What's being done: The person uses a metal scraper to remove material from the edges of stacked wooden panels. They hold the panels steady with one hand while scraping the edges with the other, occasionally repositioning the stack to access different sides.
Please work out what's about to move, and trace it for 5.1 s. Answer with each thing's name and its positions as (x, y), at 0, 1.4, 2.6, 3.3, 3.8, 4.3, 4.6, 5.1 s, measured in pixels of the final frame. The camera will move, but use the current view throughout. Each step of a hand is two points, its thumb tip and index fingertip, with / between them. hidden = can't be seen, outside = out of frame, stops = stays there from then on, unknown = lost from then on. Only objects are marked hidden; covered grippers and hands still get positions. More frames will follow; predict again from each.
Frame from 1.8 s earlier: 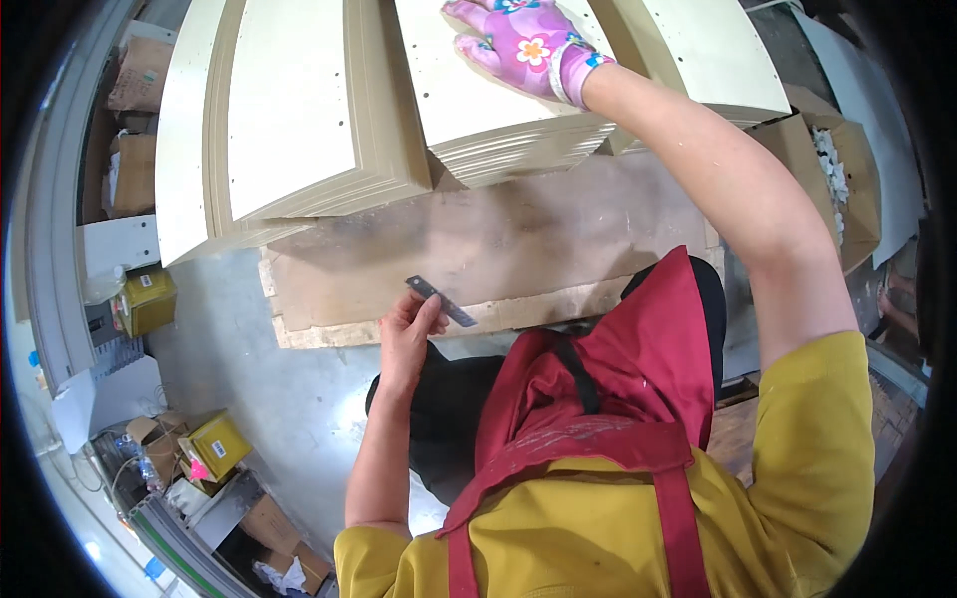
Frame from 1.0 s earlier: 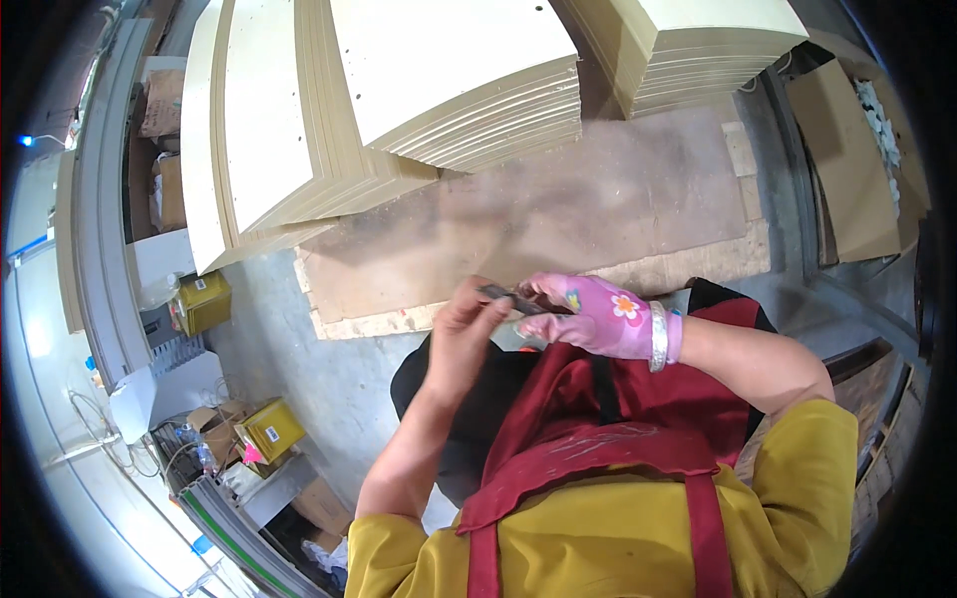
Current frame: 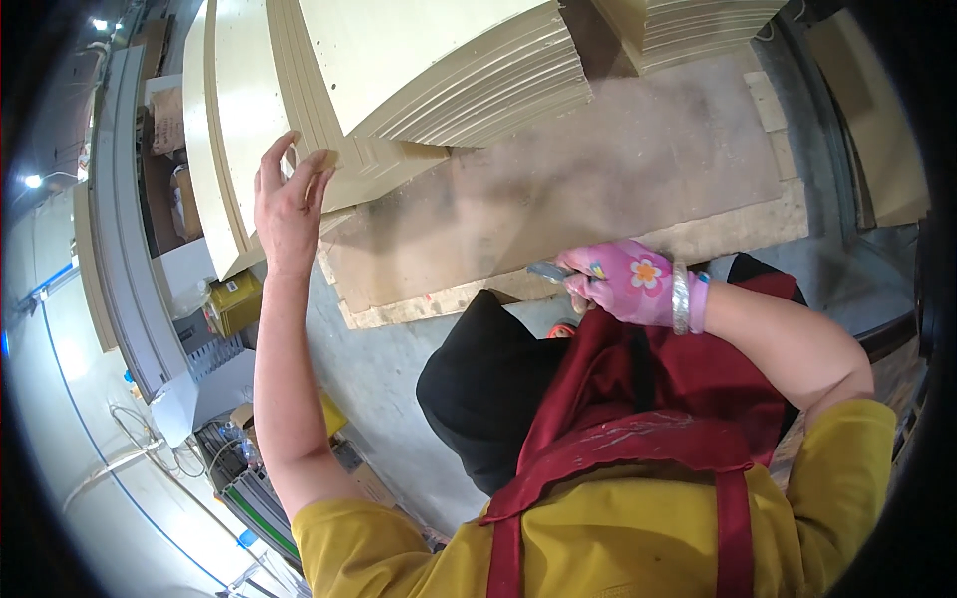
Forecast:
flat metal scraper blade: (556, 275) (461, 159) (371, 160) (370, 167) (422, 200) (433, 223) (426, 220) (330, 171)
left hand: (325, 171)/(324, 154) (263, 142)/(268, 97) (266, 137)/(272, 96) (266, 140)/(271, 101) (267, 136)/(272, 98) (320, 169)/(322, 156) (323, 170)/(329, 152) (277, 144)/(280, 92)
right hand: (577, 283)/(568, 283) (455, 171)/(456, 171) (371, 178)/(372, 185) (349, 183)/(354, 177) (418, 202)/(415, 200) (432, 221)/(430, 222) (426, 216)/(426, 214) (331, 186)/(339, 185)

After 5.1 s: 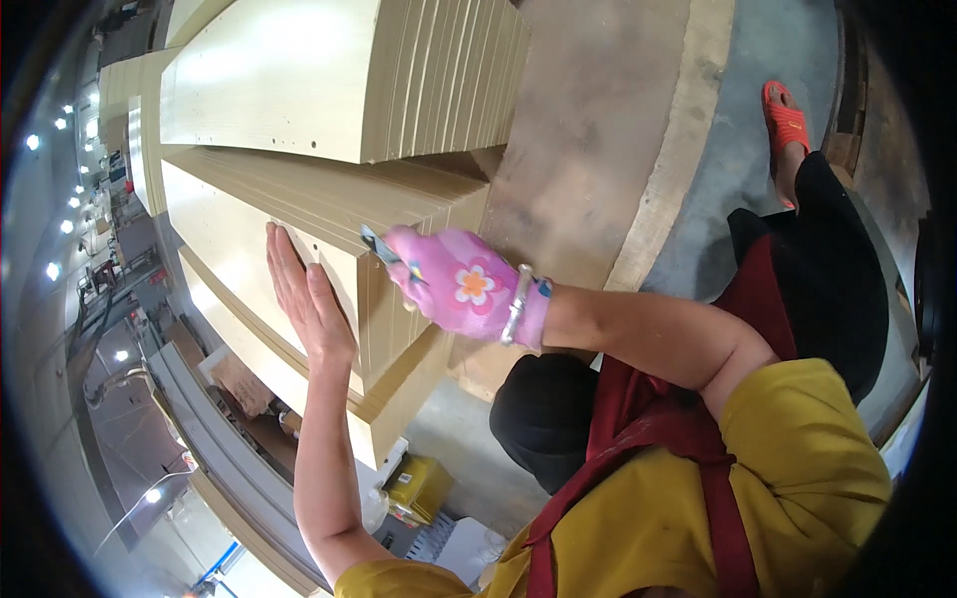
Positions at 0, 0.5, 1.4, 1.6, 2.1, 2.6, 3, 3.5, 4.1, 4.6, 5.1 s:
flat metal scraper blade: (384, 251) (379, 241) (378, 245) (458, 207) (420, 233) (436, 209) (421, 219) (421, 212) (434, 208) (497, 189) (374, 256)
right hand: (398, 265)/(406, 259) (389, 282)/(392, 269) (389, 265)/(393, 263) (458, 220)/(459, 224) (432, 252)/(426, 256) (435, 229)/(439, 242) (429, 249)/(435, 246) (436, 243)/(438, 250) (461, 230)/(455, 229) (498, 202)/(500, 214) (408, 295)/(411, 286)

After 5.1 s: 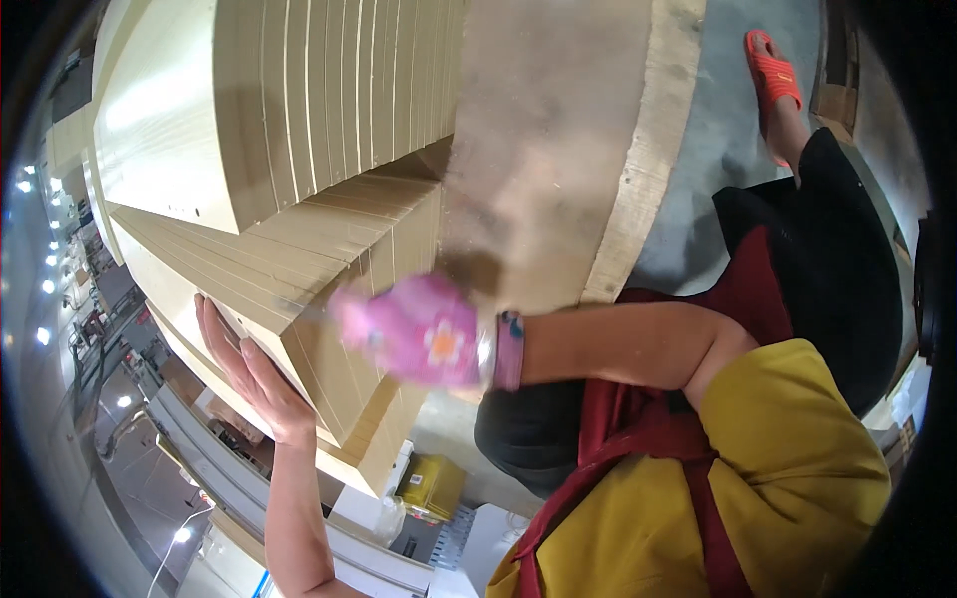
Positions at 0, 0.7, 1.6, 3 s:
flat metal scraper blade: (309, 308) (695, 377) (777, 310) (749, 261)
left hand: (241, 345)/(208, 298) (302, 303)/(286, 266) (530, 330)/(528, 314) (704, 444)/(704, 426)
right hand: (356, 345)/(359, 333) (703, 407)/(702, 418) (786, 335)/(754, 367) (752, 275)/(752, 275)

